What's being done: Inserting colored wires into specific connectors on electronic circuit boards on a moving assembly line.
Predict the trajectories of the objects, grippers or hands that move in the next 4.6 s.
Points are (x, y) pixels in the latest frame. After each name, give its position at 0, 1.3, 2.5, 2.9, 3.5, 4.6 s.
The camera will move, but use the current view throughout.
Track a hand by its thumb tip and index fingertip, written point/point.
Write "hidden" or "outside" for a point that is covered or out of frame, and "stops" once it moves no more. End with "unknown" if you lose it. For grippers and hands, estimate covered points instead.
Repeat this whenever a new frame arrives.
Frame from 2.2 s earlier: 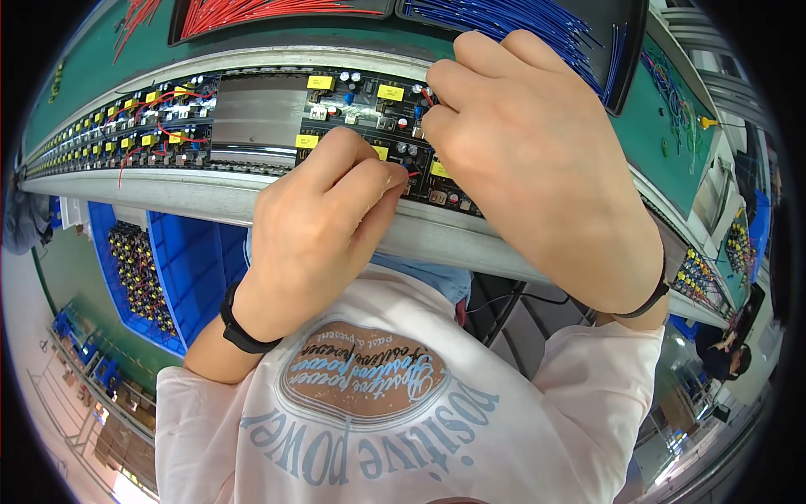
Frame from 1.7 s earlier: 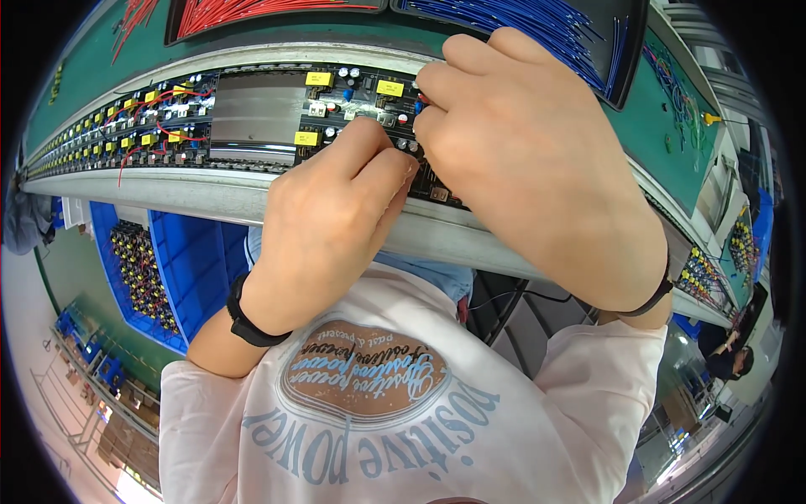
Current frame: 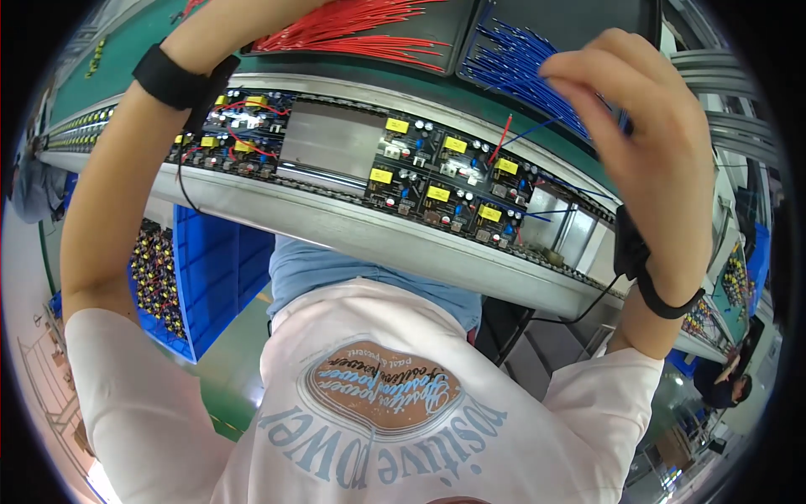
red wire: hidden (438, 155) (440, 154) hidden hidden (481, 140)
blue wire: hidden (463, 134) (464, 133) (472, 131) (483, 128) (483, 128)
left hand: outside (392, 159)/(408, 146) (394, 161)/(410, 149) (403, 162)/(414, 142) (411, 157)/(426, 147) (438, 133)/(449, 128)
right hand: (571, 84)/(565, 63) (502, 129)/(496, 121) (500, 95)/(504, 81) (486, 77)/(494, 60) (574, 81)/(585, 70) (564, 58)/(569, 49)

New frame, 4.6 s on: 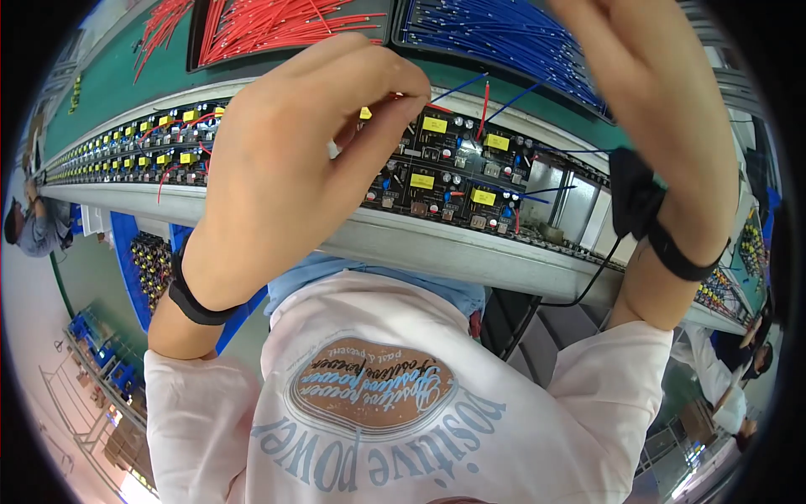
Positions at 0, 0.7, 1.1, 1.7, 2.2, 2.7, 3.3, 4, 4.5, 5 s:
red wire: (431, 106) (382, 78) (399, 120) (416, 103) (403, 91) stops
red wire: hidden hidden hidden hidden hidden hidden (362, 236) (409, 186) hidden hidden
blue wire: hidden hidden hidden hidden hidden (451, 98) hidden hidden (439, 144) (454, 130)
left hand: (392, 107)/(403, 99) (357, 106)/(362, 83) (375, 128)/(370, 122) (395, 129)/(400, 114) (299, 7)/(297, 4) outside (364, 237)/(364, 222) (373, 197)/(400, 174) (377, 189)/(411, 161) (386, 189)/(414, 156)
right hand: (534, 0)/outside (639, 110)/(639, 95) (604, 85)/(604, 72) (576, 82)/(578, 68) (508, 71)/(510, 57) (508, 71)/(508, 59) (438, 52)/(427, 40) (447, 55)/(432, 40) (580, 88)/(578, 75) (645, 151)/(648, 139)

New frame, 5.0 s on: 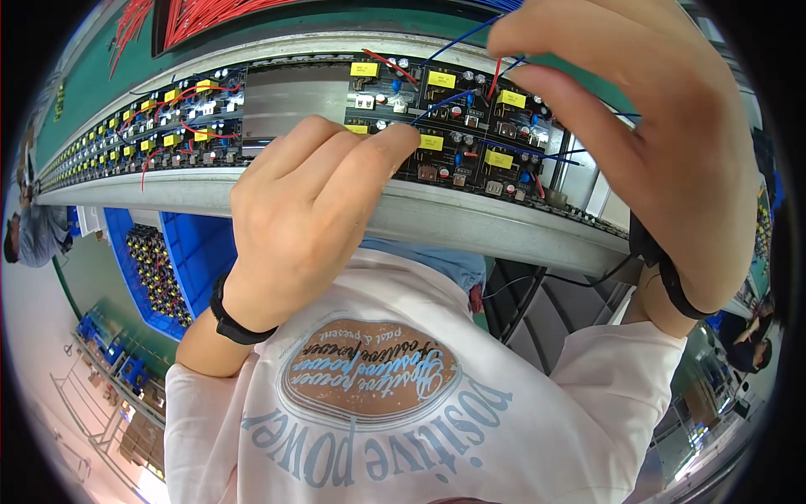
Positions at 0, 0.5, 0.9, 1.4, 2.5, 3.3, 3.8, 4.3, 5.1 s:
black circuit board panel: (441, 121) (441, 121) (441, 121) (441, 121) (441, 121) (611, 238) (691, 278) (712, 255) (718, 259)
black circuit board panel with red leads: (179, 120) (179, 120) (179, 120) (179, 122) (333, 108) (533, 143) (646, 210) (658, 192) (679, 210)
black circuit board panel: hidden (96, 161) (96, 161) (96, 161) (96, 161) (118, 149) (153, 121) (179, 124) (177, 121)
left hand: (375, 169)/(401, 134) (397, 189)/(423, 143) (169, 188)/(141, 174) (187, 164)/(162, 140) (261, 172)/(266, 129) (144, 164)/(111, 158) (163, 156)/(130, 136) (151, 176)/(126, 150) (144, 177)/(127, 146)
right hand: (652, 129)/(656, 117) (621, 180)/(627, 167) (394, 276)/(376, 278) (339, 236)/(316, 228) (307, 212)/(281, 192) (478, 191)/(453, 159) (602, 229)/(602, 202) (612, 206)/(613, 193) (648, 214)/(648, 208)

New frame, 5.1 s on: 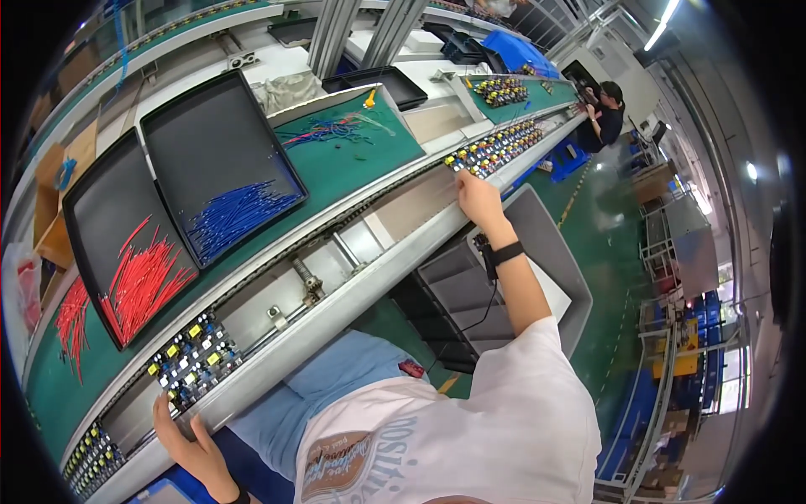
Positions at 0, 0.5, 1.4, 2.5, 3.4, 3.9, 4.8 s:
black circuit board panel: (504, 144) (520, 133) hidden hidden hidden hidden hidden
black circuit board panel with red leads: (471, 160) (495, 141) hidden hidden hidden hidden hidden
black circuit board panel: (195, 359) (199, 362) (249, 359) stops
red wire: hidden hidden hidden (127, 260) (188, 317) (204, 322) hidden
blue wire: hidden hidden hidden (205, 210) (216, 301) hidden hidden
left hand: (189, 417)/(162, 396) (197, 420)/(167, 397) (146, 304)/(126, 287) (124, 278)/(127, 266) (181, 335)/(181, 321) (202, 342)/(200, 328) (218, 329)/(215, 321)
right hand: (462, 185)/(459, 183) (469, 153)/(466, 150) (238, 197)/(231, 188) (227, 203)/(205, 205) (234, 294)/(225, 292) (235, 302)/(229, 296) (236, 197)/(229, 192)

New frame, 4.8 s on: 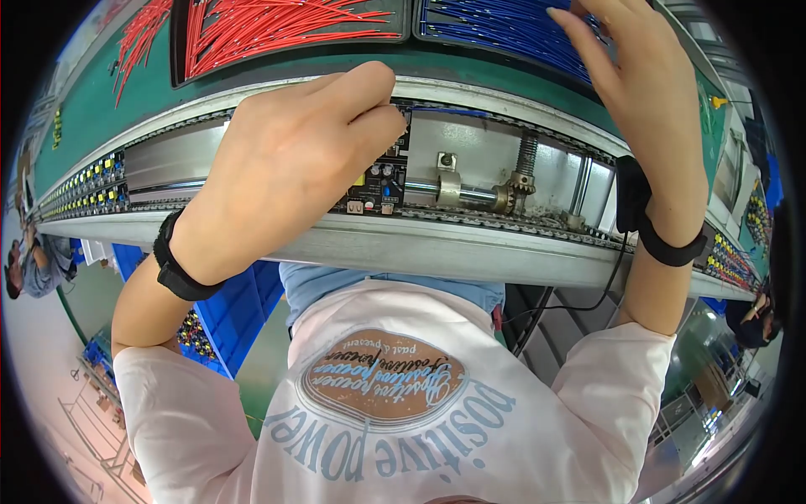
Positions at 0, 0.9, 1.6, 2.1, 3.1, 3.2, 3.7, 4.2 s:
red wire: hidden hidden hidden hidden (316, 135) (343, 173) (401, 190) (409, 183)
left hand: (374, 138)/(381, 126) (382, 126)/(386, 114) (384, 130)/(401, 113) (328, 5)/outside (263, 144)/(272, 123) (296, 183)/(306, 165) (383, 208)/(389, 195) (385, 205)/(393, 189)
right hand: (574, 23)/(573, 8) (590, 21)/(591, 16) (611, 28)/(608, 19) (601, 15)/(597, 1) (485, 178)/(468, 162) (485, 179)/(467, 163) (488, 196)/(469, 173) (489, 200)/(471, 172)

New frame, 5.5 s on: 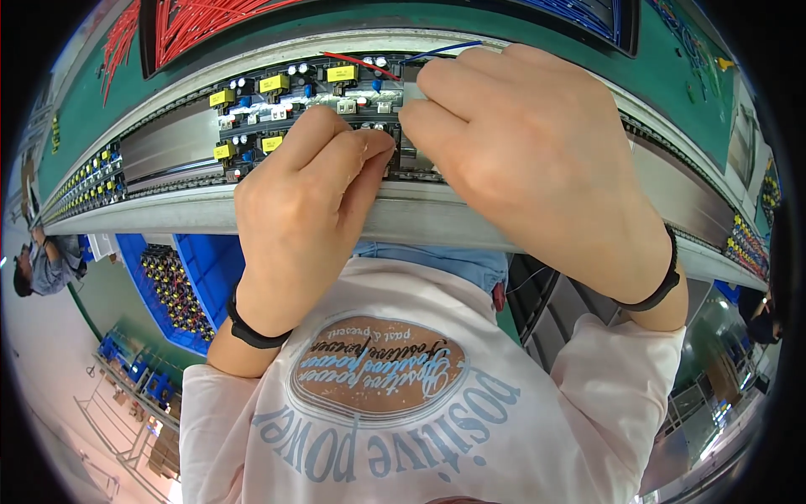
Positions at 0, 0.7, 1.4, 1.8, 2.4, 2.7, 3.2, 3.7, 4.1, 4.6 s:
red wire: hidden (383, 149) (375, 166) stops
blue wire: hidden (405, 128) (438, 145) (430, 113) (438, 108) (437, 111) (403, 182) stops
blue wire: hidden hidden hidden hidden hidden hidden hidden hidden outside (343, 25)
left hand: (382, 156)/(378, 146) (374, 171)/(378, 139) (362, 172)/(358, 121) (351, 184)/(344, 131) (351, 182)/(343, 132) (351, 181)/(340, 135) (345, 180)/(334, 136) (201, 139)/(180, 118) outside outside
right hand: (453, 147)/(450, 133) (471, 157)/(470, 142) (455, 146)/(436, 132) (451, 121)/(424, 109) (459, 121)/(429, 105) (460, 119)/(431, 103) (481, 147)/(436, 121) outside unknown

